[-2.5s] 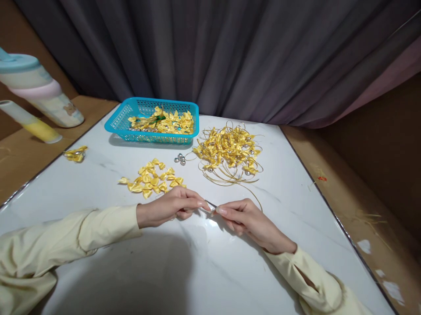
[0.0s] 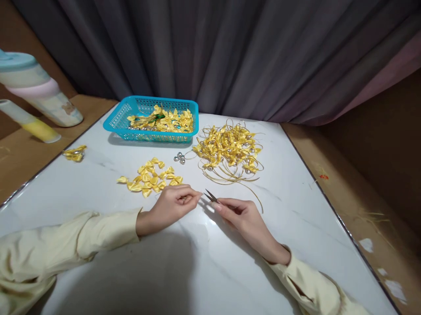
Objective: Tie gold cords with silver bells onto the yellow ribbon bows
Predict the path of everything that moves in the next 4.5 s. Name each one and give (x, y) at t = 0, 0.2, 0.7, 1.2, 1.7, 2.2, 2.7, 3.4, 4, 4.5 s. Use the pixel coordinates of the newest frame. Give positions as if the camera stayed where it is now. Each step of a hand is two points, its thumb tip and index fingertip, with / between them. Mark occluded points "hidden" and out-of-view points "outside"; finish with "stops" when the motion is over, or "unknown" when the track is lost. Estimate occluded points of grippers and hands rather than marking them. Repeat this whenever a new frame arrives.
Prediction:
pink-handled thread snips: (214, 199) (211, 199) (208, 199) (209, 198) (210, 199) (213, 198) (212, 205) (212, 204) (213, 202) (225, 198)
left hand: (198, 196)/(200, 202) (199, 197)/(199, 206) (199, 199)/(197, 209) (199, 199)/(199, 209) (200, 199)/(198, 208) (205, 198)/(210, 202) (207, 205)/(210, 211) (206, 203)/(210, 208) (207, 203)/(209, 208) (205, 210)/(209, 212)
right hand: (213, 204)/(213, 213) (210, 204)/(210, 215) (207, 203)/(211, 218) (209, 202)/(208, 216) (210, 203)/(208, 213) (218, 201)/(215, 213) (216, 208)/(213, 217) (217, 206)/(217, 220) (217, 206)/(216, 216) (221, 198)/(221, 201)

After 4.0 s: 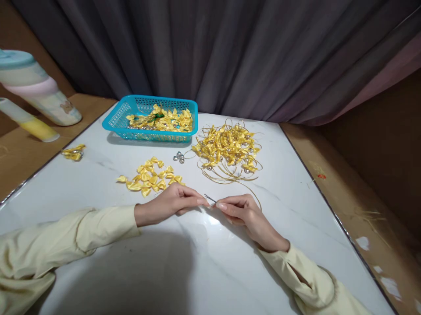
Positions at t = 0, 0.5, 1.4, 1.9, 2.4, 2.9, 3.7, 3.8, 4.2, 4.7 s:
pink-handled thread snips: (212, 200) (224, 197) (224, 195) (223, 196) (212, 213) stops
yellow ribbon bow: hidden hidden hidden hidden hidden (154, 204) (154, 204) (154, 204) (154, 204) (163, 196)
needle with yellow thread: hidden hidden hidden hidden hidden (169, 214) (194, 148) (219, 128) (287, 96) (183, 194)
left hand: (206, 201)/(208, 207) (204, 208)/(208, 211) (203, 254)/(214, 249) (200, 253)/(207, 252) (196, 275)/(197, 268) (198, 262)/(200, 254) (173, 264)/(188, 250) (154, 225)/(167, 215) (152, 225)/(159, 201) (169, 193)/(165, 190)
right hand: (216, 204)/(215, 215) (220, 197)/(220, 200) (229, 195)/(232, 191) (228, 195)/(231, 192) (174, 210)/(177, 212) (156, 183)/(160, 186) (200, 133)/(195, 137) (220, 124)/(210, 126) (271, 109)/(252, 115) (189, 188)/(190, 191)

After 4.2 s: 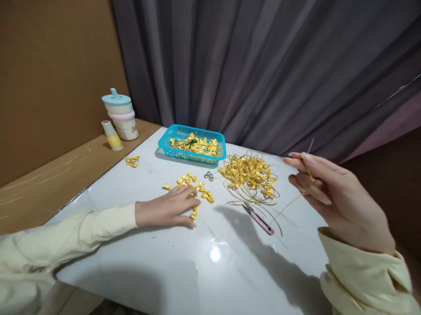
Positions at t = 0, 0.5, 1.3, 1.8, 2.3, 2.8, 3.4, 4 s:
yellow ribbon bow: (194, 213) (205, 206) (223, 194) (223, 194) (228, 209) (226, 198) (226, 197) (226, 192)
needle with yellow thread: (309, 151) (233, 201) hidden hidden hidden hidden hidden (235, 201)
left hand: (196, 227)/(199, 209) (211, 203)/(206, 200) (224, 201)/(218, 203) (222, 201)/(230, 188) (215, 210)/(231, 213) (227, 196)/(227, 201) (226, 194)/(223, 204) (225, 188)/(224, 203)
right hand: (300, 156)/(287, 157) (241, 197)/(237, 200) (237, 196)/(231, 198) (245, 203)/(233, 198) (248, 230)/(245, 210) (245, 203)/(236, 205) (240, 197)/(237, 203) (242, 195)/(243, 195)

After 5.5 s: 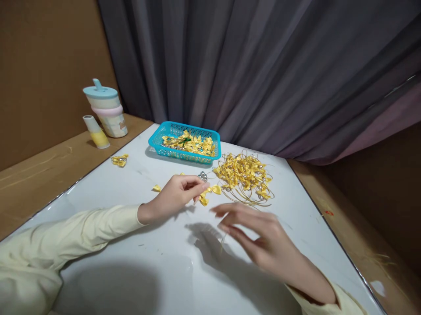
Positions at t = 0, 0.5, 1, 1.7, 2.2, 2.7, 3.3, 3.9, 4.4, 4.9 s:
yellow ribbon bow: (212, 189) (217, 207) (218, 203) (215, 197) (215, 202) (215, 204) (214, 205) (214, 199) (213, 199) (212, 204)
needle with yellow thread: (222, 238) hidden hidden (215, 231) (215, 232) (214, 230) (215, 230) (215, 215) (214, 210) (212, 215)
left hand: (210, 186)/(203, 198) (215, 207)/(212, 214) (213, 200)/(210, 214) (216, 194)/(207, 211) (216, 198)/(202, 217) (214, 199)/(202, 218) (214, 204)/(203, 220) (217, 200)/(211, 206) (217, 202)/(206, 209) (212, 206)/(207, 212)
right hand: (226, 224)/(219, 230) (223, 208)/(219, 217) (230, 202)/(226, 207) (220, 221)/(216, 234) (217, 221)/(217, 238) (216, 222)/(217, 238) (217, 222)/(221, 245) (217, 215)/(217, 234) (220, 215)/(215, 229) (220, 218)/(218, 237)

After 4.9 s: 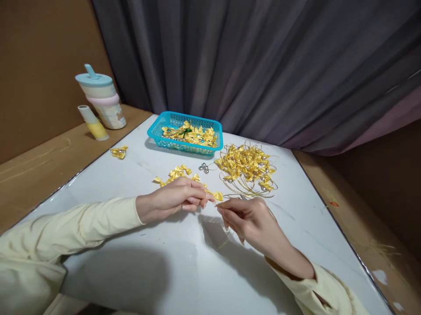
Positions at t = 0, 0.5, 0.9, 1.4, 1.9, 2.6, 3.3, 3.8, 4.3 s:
yellow ribbon bow: (214, 195) (214, 198) (214, 200) (218, 199) (230, 198) (224, 199) (222, 198) (221, 194) (222, 218)
left hand: (215, 197)/(210, 203) (216, 200)/(208, 201) (216, 202)/(206, 210) (221, 204)/(213, 214) (222, 201)/(221, 190) (221, 200)/(223, 216) (218, 192)/(213, 211) (221, 196)/(219, 209) (225, 212)/(225, 233)
right hand: (223, 209)/(221, 227) (220, 210)/(221, 228) (222, 210)/(218, 225) (225, 209)/(217, 217) (238, 207)/(240, 203) (221, 214)/(236, 213) (228, 218)/(219, 215) (230, 210)/(221, 209) (225, 206)/(228, 189)

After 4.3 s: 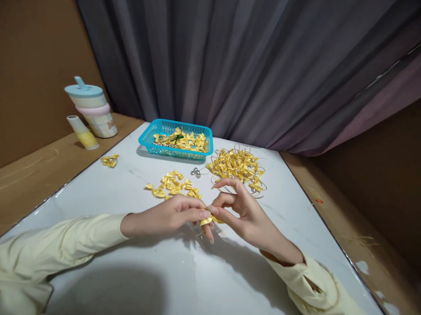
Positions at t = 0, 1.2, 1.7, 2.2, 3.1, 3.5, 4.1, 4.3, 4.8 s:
yellow ribbon bow: (210, 220) (201, 204) (206, 205) (208, 217) (211, 218) (209, 220) stops
needle with yellow thread: hidden hidden hidden (241, 167) (254, 162) (218, 172) hidden hidden hidden
left hand: (213, 213)/(214, 234) (211, 209)/(212, 214) (207, 204)/(209, 212) (210, 219)/(211, 224) (211, 217)/(212, 225) (211, 217)/(207, 225) (211, 218)/(206, 226) (211, 218)/(206, 226) (207, 219)/(206, 226)
right hand: (212, 208)/(215, 191) (204, 198)/(205, 217) (205, 194)/(206, 214) (253, 161)/(246, 165) (261, 162)/(258, 158) (219, 173)/(221, 178) (208, 174)/(204, 180) (207, 174)/(204, 179) (202, 179)/(192, 178)

